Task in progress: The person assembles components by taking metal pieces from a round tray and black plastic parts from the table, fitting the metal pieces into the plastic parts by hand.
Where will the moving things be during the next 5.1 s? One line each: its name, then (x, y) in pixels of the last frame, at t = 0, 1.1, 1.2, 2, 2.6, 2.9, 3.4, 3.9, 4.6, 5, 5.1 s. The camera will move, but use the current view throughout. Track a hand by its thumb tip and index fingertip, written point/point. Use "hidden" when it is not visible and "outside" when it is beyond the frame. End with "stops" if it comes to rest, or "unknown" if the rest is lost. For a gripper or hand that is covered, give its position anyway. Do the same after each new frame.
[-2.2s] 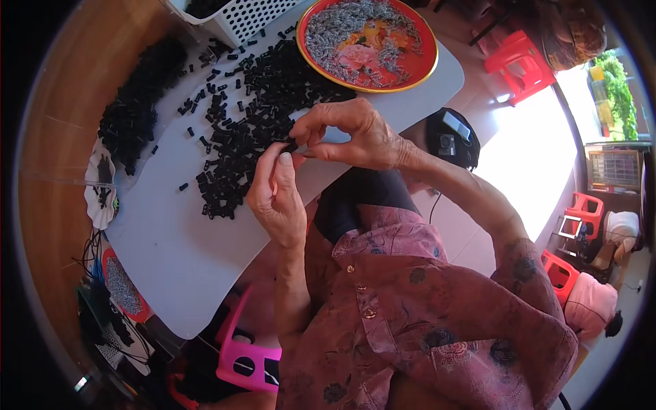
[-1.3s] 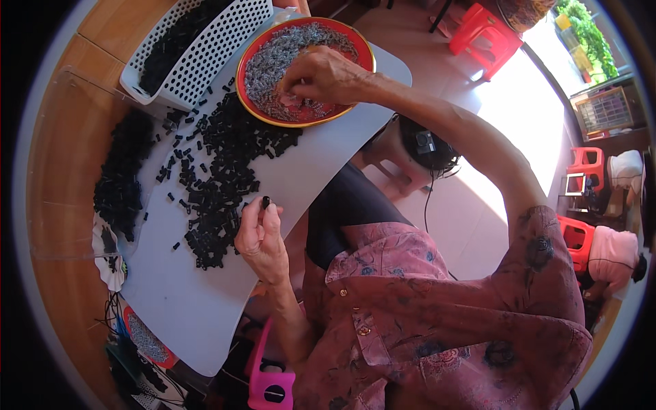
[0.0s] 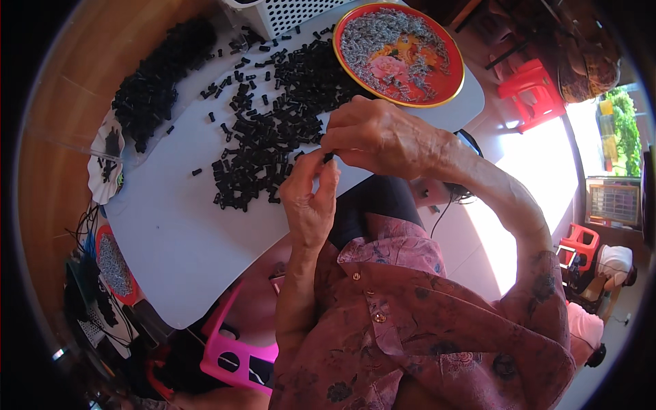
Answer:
small black plastic tube: (328, 157) (295, 159) (299, 159) (309, 160) (318, 157) (320, 157) (320, 157) (319, 150) (314, 146) (311, 151) (310, 152)
small black plastic cap: hidden (279, 107) (278, 103) (321, 148) (318, 141) (320, 141) (321, 143) (319, 141) hidden hidden hidden
left hand: (331, 163)/(329, 155) (295, 170)/(297, 159) (299, 169)/(300, 158) (313, 165)/(308, 156) (321, 163)/(318, 154) (321, 162)/(318, 154) (320, 164)/(318, 152) (320, 160)/(318, 147) (309, 157)/(310, 146) (305, 155)/(309, 145) (294, 157)/(306, 145)
right hand: (351, 152)/(336, 150) (290, 111)/(286, 106) (283, 102)/(280, 97) (321, 146)/(314, 141) (325, 145)/(318, 140) (327, 147)/(323, 140) (327, 146)/(325, 146) (330, 148)/(320, 138) (322, 163)/(306, 133) (318, 165)/(305, 137) (316, 163)/(304, 132)

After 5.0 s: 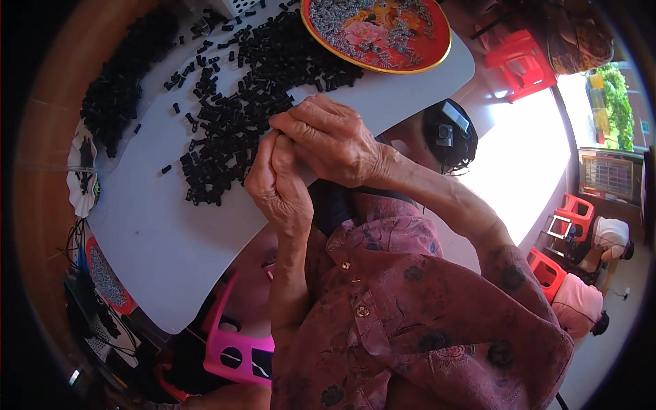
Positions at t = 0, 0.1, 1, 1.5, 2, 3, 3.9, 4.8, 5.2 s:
small black plastic tube: (282, 133) (281, 135) (209, 81) hidden hidden hidden hidden hidden hidden
small black plastic tube: hidden hidden hidden (245, 95) (280, 133) (283, 140) (287, 140) (291, 140) (272, 141)
left hand: (276, 139)/(281, 127) (264, 142)/(279, 127) (291, 149)/(300, 135) (277, 142)/(272, 130) (285, 137)/(278, 125) (288, 145)/(282, 135) (291, 146)/(285, 134) (293, 142)/(293, 130) (275, 148)/(275, 134)
right hand: (293, 147)/(274, 119) (290, 146)/(272, 114) (212, 84)/(210, 79) (253, 97)/(250, 91) (292, 127)/(286, 121) (358, 22)/(352, 21) (351, 42)/(348, 38) (305, 134)/(293, 132) (310, 105)/(290, 95)

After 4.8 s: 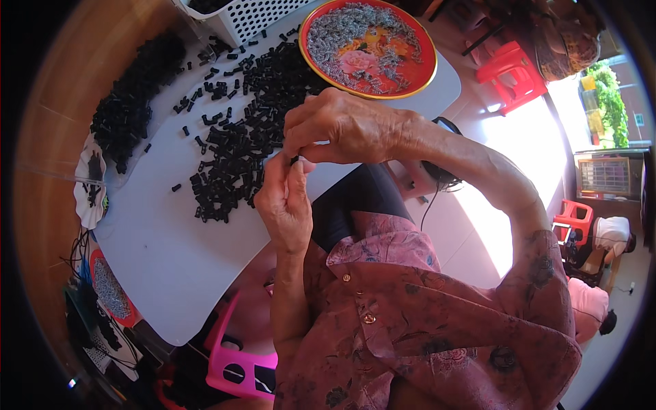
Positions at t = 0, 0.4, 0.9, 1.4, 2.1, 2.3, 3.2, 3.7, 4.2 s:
small black plastic tube: (294, 160) (277, 161) (283, 156) (288, 160) (281, 164) (281, 161) (293, 157) (291, 155) (289, 161)
small black plastic cap: hidden hidden hidden (293, 141) (285, 150) (289, 151) (284, 144) (285, 142) (284, 152)
left hand: (297, 162)/(296, 151) (280, 167)/(280, 154) (286, 163)/(284, 151) (290, 165)/(287, 151) (282, 170)/(281, 153) (281, 167)/(280, 151) (293, 164)/(295, 151) stops
right hand: (307, 154)/(297, 153) (311, 128)/(293, 118) (309, 144)/(304, 132) (301, 147)/(295, 140) (295, 152)/(287, 152) (296, 152)/(288, 149) (292, 145)/(285, 139) (293, 144)/(287, 142) (293, 150)/(291, 150)

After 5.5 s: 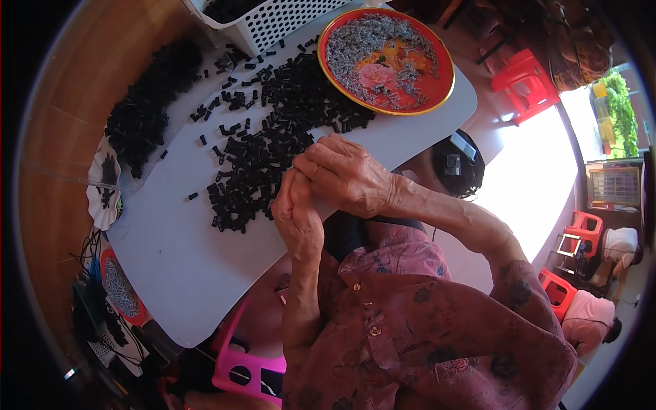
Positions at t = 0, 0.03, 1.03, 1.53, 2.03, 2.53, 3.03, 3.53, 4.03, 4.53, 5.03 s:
handful of black plastic parts: hidden hidden hidden hidden hidden hidden hidden hidden hidden (144, 146) (169, 140)
left hand: (294, 173)/(308, 171) (293, 174)/(309, 170) (319, 178)/(320, 168) (306, 174)/(311, 167) (305, 183)/(311, 178) (321, 186)/(323, 174) (322, 184)/(325, 178) (298, 186)/(307, 181) (306, 195)/(311, 191) (325, 198)/(319, 185) (326, 197)/(321, 186)
right hand: (314, 190)/(300, 164) (313, 188)/(300, 162) (257, 138)/(248, 134) (275, 135)/(264, 129) (291, 113)/(275, 106) (280, 156)/(261, 151) (303, 70)/(298, 69) (273, 83)/(264, 80) (215, 119)/(208, 115) (154, 158)/(134, 142) (172, 147)/(162, 141)

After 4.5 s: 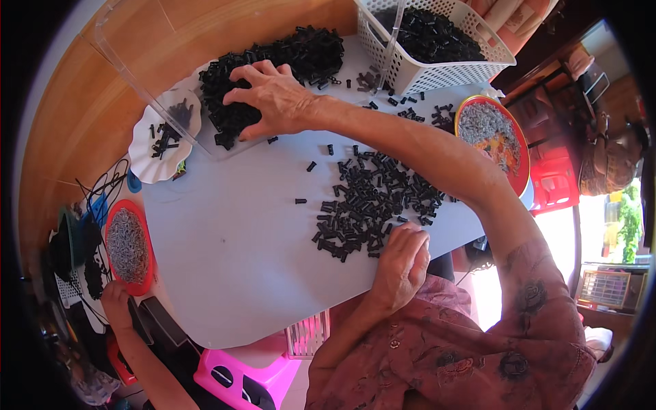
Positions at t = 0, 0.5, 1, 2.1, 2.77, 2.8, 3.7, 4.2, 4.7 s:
small black plastic tube: hidden hidden hidden hidden hidden hidden (347, 165) (410, 206) (416, 214)
handful of black plastic parts: (242, 113) (277, 123) (321, 130) (320, 131) hidden hidden hidden hidden hidden
left hand: (424, 246)/(426, 235) (425, 246)/(428, 236) (423, 241)/(425, 236) (420, 239)/(421, 236) (422, 242)/(423, 235) (422, 242)/(423, 234) (416, 236)/(418, 233) (417, 214)/(409, 203) (418, 221)/(412, 206)
right hand: (249, 132)/(232, 103) (276, 132)/(269, 120) (325, 175)/(321, 167) (313, 102)/(312, 100) (336, 168)/(331, 157) (340, 168)/(336, 158) (361, 169)/(351, 164) (420, 206)/(412, 199) (428, 219)/(420, 210)

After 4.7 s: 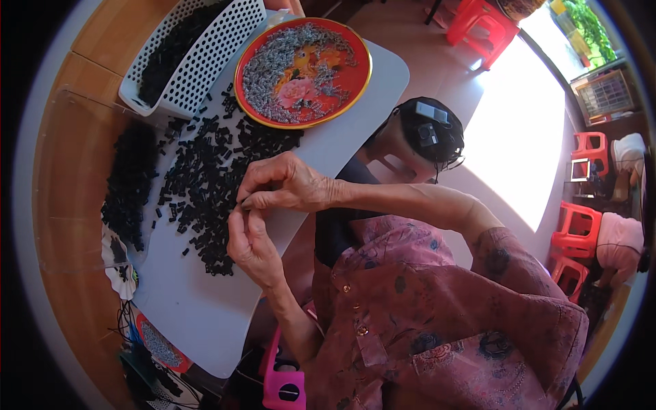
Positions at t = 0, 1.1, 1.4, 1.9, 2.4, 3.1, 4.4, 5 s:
small black plastic tube: (244, 207) (265, 199) (268, 199) (272, 199) (272, 199) (272, 199) (271, 193) (251, 222)
left hand: (252, 209)/(245, 199) (269, 204)/(275, 199) (271, 204)/(276, 198) (274, 203)/(275, 195) unknown
right hand: (250, 206)/(245, 200) (300, 60)/(289, 60) (302, 80)/(295, 78) (300, 72)/(294, 68) (257, 146)/(249, 145) (291, 74)/(286, 75) (271, 183)/(262, 182) (270, 174)/(261, 171)

